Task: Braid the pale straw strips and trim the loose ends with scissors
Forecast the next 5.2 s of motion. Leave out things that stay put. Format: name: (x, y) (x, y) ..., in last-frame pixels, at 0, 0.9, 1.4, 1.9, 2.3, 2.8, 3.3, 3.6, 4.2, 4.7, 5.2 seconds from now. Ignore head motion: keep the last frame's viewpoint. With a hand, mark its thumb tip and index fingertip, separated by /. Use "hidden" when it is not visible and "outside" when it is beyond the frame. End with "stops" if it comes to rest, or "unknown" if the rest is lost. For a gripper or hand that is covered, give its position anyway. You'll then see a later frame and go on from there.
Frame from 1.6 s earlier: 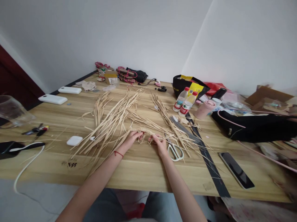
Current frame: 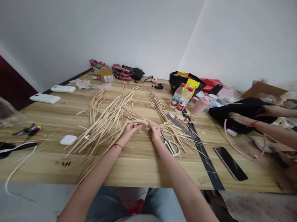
left hand: (142, 126)/(140, 125) (142, 127)/(141, 126) (142, 129)/(142, 126) (141, 129)/(141, 126) (140, 128)/(141, 127) (140, 130)/(140, 129) (136, 129)/(137, 126) (136, 128)/(136, 126) (136, 128)/(138, 126) (139, 132)/(139, 132) (139, 131)/(139, 130)
right hand: (150, 122)/(147, 128) (150, 124)/(148, 129) (151, 124)/(148, 128) (147, 125)/(146, 124) (148, 126)/(146, 126) (147, 127)/(144, 126) (150, 126)/(147, 125) (148, 127)/(146, 126) (149, 126)/(146, 126) (146, 129)/(144, 128) (146, 128)/(144, 127)

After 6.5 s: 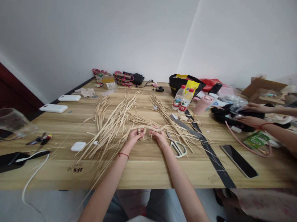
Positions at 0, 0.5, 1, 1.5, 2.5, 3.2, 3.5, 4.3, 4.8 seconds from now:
right hand: (152, 132)/(153, 127) (154, 131)/(154, 127) (157, 130)/(157, 127) (158, 129)/(157, 125) (157, 128)/(157, 124) (158, 127)/(157, 126) (158, 126)/(157, 126) (155, 130)/(157, 126) (149, 135)/(149, 129)

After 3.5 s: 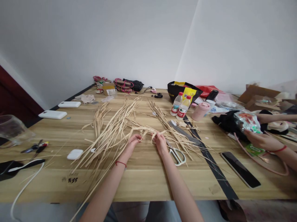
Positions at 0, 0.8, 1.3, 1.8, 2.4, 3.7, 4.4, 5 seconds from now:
braided pale straw piece: (147, 129) (146, 130) (144, 136) (145, 136) (144, 134) (144, 135) (146, 136) (146, 133)
left hand: (140, 141)/(140, 138) (142, 140)/(140, 134) (143, 140)/(142, 137) (141, 139)/(143, 139) (140, 137)/(142, 135) (139, 137)/(138, 133) (144, 141)/(142, 138) (135, 134)/(137, 131)
right hand: (157, 133)/(156, 133) (154, 137)/(156, 133) (148, 142)/(148, 136) (149, 140)/(148, 137) (151, 139)/(150, 139) (152, 139)/(150, 139) (152, 138)/(150, 140) (155, 136)/(154, 134)

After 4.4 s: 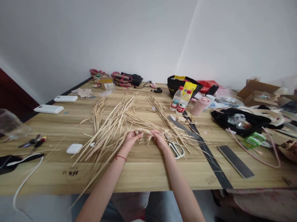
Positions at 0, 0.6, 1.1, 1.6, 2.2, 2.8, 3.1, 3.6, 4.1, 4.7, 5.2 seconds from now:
left hand: (143, 135)/(142, 132) (134, 129)/(136, 125) (136, 129)/(138, 126) stops
right hand: (152, 132)/(150, 134) (155, 130)/(154, 129) (155, 129)/(154, 129) (156, 128)/(156, 129) (159, 128)/(159, 129) (164, 126)/(162, 127) stops

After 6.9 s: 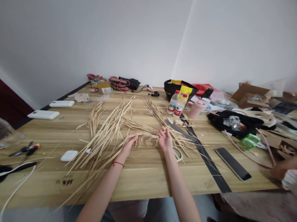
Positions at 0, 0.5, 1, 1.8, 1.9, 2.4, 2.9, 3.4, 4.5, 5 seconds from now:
right hand: (167, 128)/(163, 129) (166, 133)/(167, 131) (155, 131)/(152, 130) (152, 136)/(148, 135) (151, 136)/(147, 135) (151, 136)/(146, 138) (148, 138)/(143, 136) (151, 137)/(145, 135) (161, 131)/(162, 126) (146, 137)/(145, 131)

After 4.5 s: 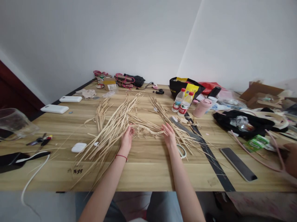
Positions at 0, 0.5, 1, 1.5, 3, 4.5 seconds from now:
left hand: (130, 126)/(131, 125) (140, 130)/(142, 129) (142, 131)/(143, 130) (142, 136)/(145, 133) (142, 132)/(142, 130) (143, 133)/(144, 131)
right hand: (166, 128)/(166, 123) (151, 133)/(150, 127) (147, 134)/(145, 132) (155, 131)/(152, 127) (151, 131)/(148, 129) (150, 138)/(146, 132)

